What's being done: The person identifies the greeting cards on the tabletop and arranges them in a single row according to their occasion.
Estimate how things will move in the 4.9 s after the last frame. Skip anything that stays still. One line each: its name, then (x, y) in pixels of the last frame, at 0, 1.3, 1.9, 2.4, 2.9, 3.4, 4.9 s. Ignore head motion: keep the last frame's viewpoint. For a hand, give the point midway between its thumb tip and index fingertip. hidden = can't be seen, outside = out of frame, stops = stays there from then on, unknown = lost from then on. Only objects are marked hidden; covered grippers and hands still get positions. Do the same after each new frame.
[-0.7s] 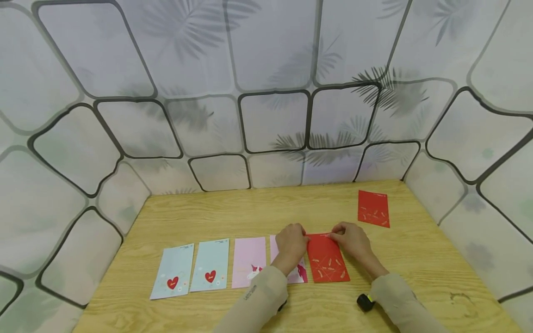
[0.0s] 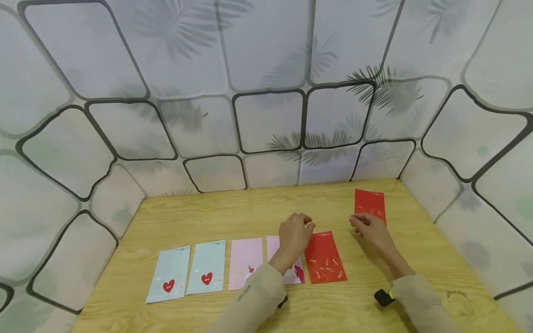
red greeting card with pale pattern: (370, 206) (370, 207) (370, 208) (362, 209) (357, 207) (356, 211) (375, 243)
left hand: (312, 223) (346, 212) (347, 216) (344, 205) (341, 189) (343, 189) (358, 218)
right hand: (350, 218) (385, 195) (377, 197) (374, 193) (371, 191) (369, 191) (383, 217)

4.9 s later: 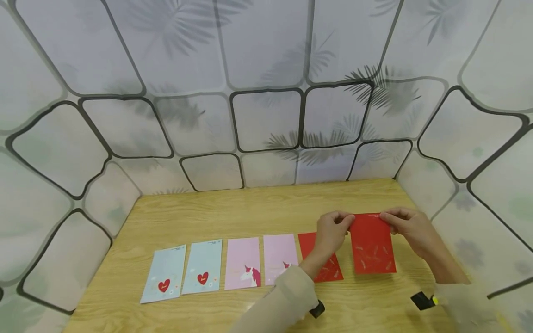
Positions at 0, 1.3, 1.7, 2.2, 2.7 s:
red greeting card with pale pattern: (371, 242) (361, 251) (359, 252) (358, 253) hidden
left hand: (355, 217) (343, 230) (340, 230) (336, 231) unknown
right hand: (379, 216) (365, 226) (362, 228) (359, 230) unknown

